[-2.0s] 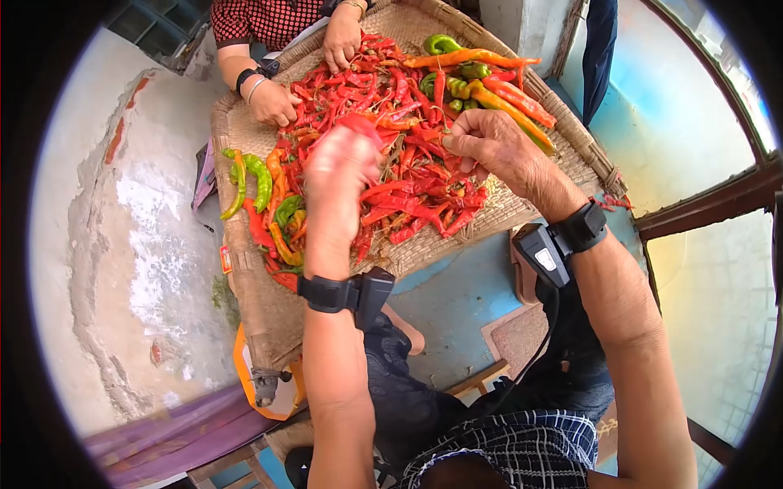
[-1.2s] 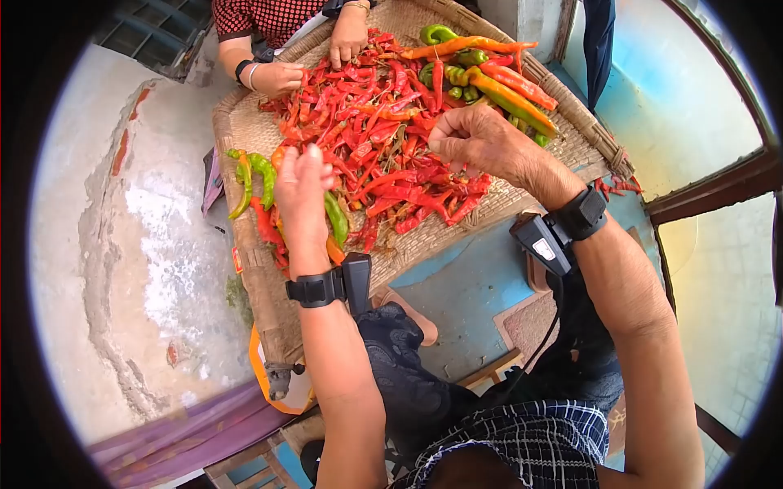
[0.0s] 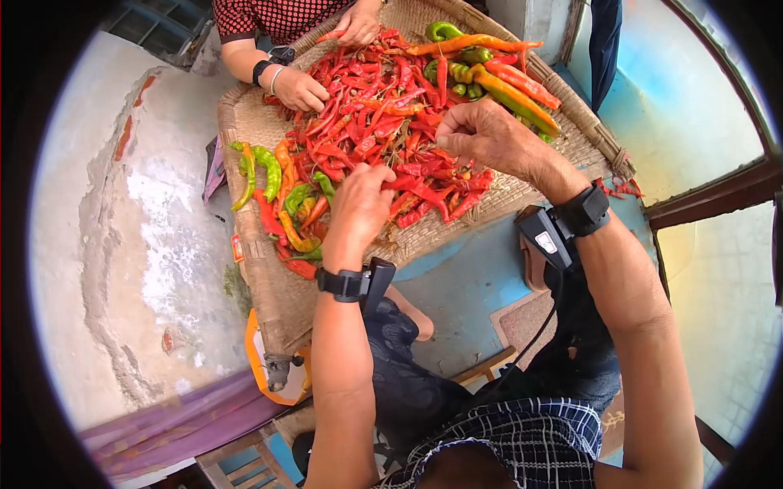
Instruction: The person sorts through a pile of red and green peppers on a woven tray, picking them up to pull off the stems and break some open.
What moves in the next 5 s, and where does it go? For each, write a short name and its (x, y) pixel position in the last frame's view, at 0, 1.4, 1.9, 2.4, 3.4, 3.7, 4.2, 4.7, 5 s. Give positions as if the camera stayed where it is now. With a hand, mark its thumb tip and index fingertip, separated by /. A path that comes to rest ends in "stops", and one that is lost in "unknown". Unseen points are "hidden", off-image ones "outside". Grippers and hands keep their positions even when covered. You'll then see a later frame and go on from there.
orange-red pepper: hidden hidden hidden hidden (369, 152) (366, 152) (310, 134) hidden hidden
left hand: (392, 187)/(391, 173) (302, 125)/(308, 127) (366, 150)/(367, 152) (333, 112)/(318, 94) (359, 170)/(353, 159) (354, 169)/(358, 174) (380, 157)/(365, 145) (369, 152)/(362, 154) (354, 148)/(350, 148)
right hand: (441, 142)/(447, 147) (433, 160)/(429, 148) (454, 149)/(449, 139) (456, 141)/(453, 127) (462, 144)/(460, 132) (461, 159)/(461, 146) (465, 167)/(465, 155) (479, 169)/(478, 155) (480, 174)/(475, 159)

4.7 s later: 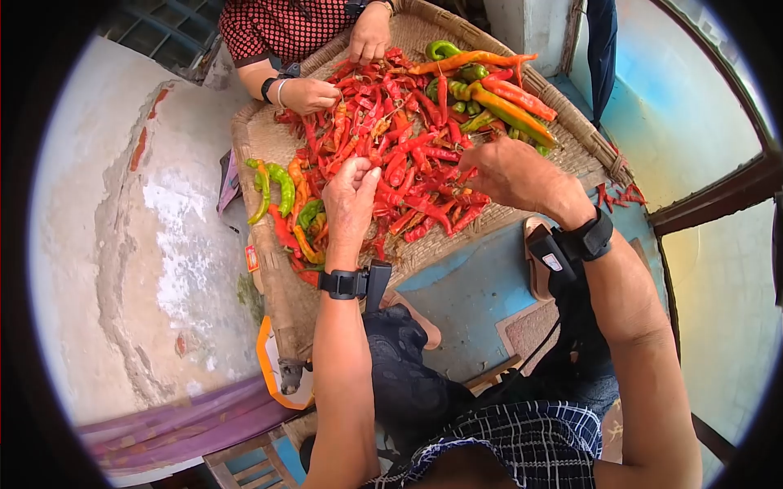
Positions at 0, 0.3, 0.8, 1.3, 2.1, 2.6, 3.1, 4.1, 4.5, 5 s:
slender orange pepper: hidden hidden hidden hidden hidden hidden (417, 145) (398, 148) stops
left hand: (375, 168)/(369, 170) (361, 165)/(357, 165) (399, 168)/(391, 156) (376, 170)/(369, 154) (391, 151)/(387, 151) (411, 151)/(417, 138) (412, 160)/(404, 156) (368, 168)/(360, 168) (346, 165)/(347, 169) (322, 145)/(302, 143)
right hand: (476, 183)/(475, 170) (477, 187)/(473, 173) (464, 189)/(470, 179) (485, 180)/(487, 177) (488, 178)/(484, 172) (484, 175)/(487, 173) (497, 174)/(497, 167) (476, 177)/(479, 172) (470, 180)/(475, 175) (475, 184)/(475, 175)

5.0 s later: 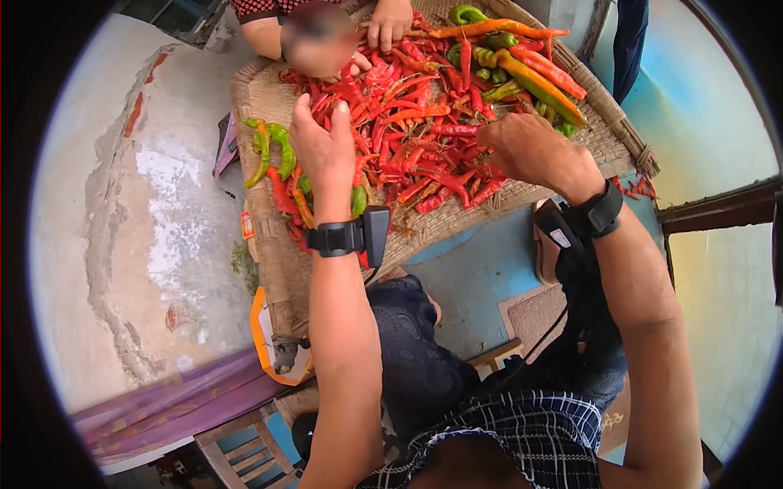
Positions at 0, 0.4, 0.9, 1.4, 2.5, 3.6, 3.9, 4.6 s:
red chili pepper: hidden hidden hidden hidden hidden (413, 111) (354, 96) hidden
left hand: (331, 101)/(309, 98) (405, 144)/(399, 135) (394, 168)/(395, 153) (306, 109)/(299, 101) (401, 127)/(372, 110) (404, 133)/(399, 117) (350, 112)/(343, 100) (414, 108)/(409, 106)

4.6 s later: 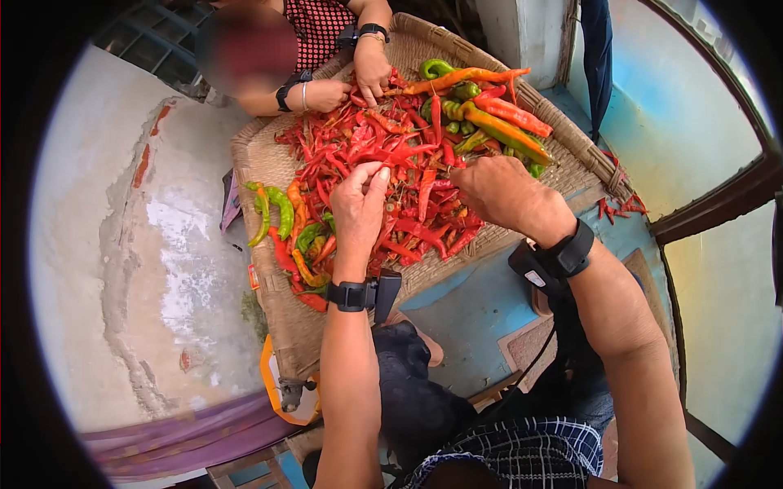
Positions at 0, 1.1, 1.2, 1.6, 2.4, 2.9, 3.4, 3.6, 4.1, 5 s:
long red chili pepper: (401, 154) (381, 163) (381, 163) (381, 163) hidden hidden hidden hidden hidden hidden
dark red chili pepper: hidden hidden hidden hidden hidden hidden (397, 190) (388, 183) (414, 196) hidden
shriveled yellowish pepper: hidden hidden hidden hidden hidden hidden (381, 176) (381, 176) (381, 176) (378, 191)
left hand: (387, 173)/(384, 171) (387, 192)/(386, 192) (387, 196)/(387, 197) (369, 178)/(357, 170) (402, 146)/(388, 127) (445, 176)/(431, 155) (402, 200)/(393, 182) (382, 189)/(375, 183) (393, 203)/(392, 195) (380, 187)/(386, 189)
right hand: (468, 193)/(473, 186) (450, 200)/(452, 198) (453, 202)/(454, 199) (479, 183)/(479, 173) (499, 176)/(499, 168) (493, 177)/(499, 170) (491, 182)/(494, 176) (482, 183)/(483, 178) (483, 190)/(487, 189) (484, 193)/(487, 194)

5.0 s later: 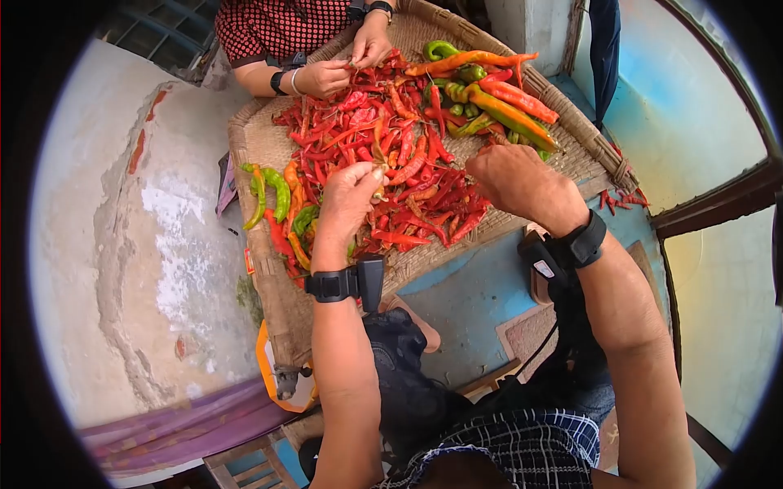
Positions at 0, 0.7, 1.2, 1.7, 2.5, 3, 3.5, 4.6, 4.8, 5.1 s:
red chili pepper: hidden hidden hidden hidden hidden hidden hidden hidden (449, 171) (392, 141)
left hand: (381, 168)/(387, 171) (399, 167)/(397, 169) (431, 169)/(418, 158) (325, 137)/(302, 129) (340, 139)/(309, 131) (424, 164)/(418, 157) (401, 157)/(393, 147) (456, 196)/(451, 180) (452, 179)/(446, 169) (405, 144)/(407, 161)

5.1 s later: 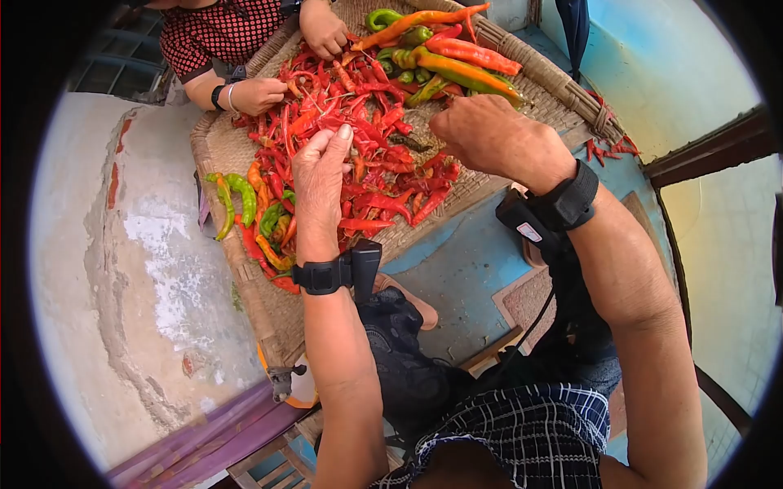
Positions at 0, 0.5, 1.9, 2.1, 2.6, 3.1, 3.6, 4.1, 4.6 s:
left hand: (346, 125)/(353, 142) (340, 122)/(350, 134) (415, 158)/(411, 151) (361, 128)/(353, 122) (424, 155)/(419, 149) (401, 173)/(397, 154) (379, 142)/(378, 144) (393, 162)/(382, 150) (369, 139)/(365, 148)
right hand: (462, 139)/(457, 137) (450, 134)/(458, 135) (465, 131)/(470, 130) (466, 130)/(470, 126) (460, 130)/(465, 129) (454, 134)/(459, 132) (454, 135)/(456, 131) (448, 133)/(455, 135) (444, 133)/(440, 132)

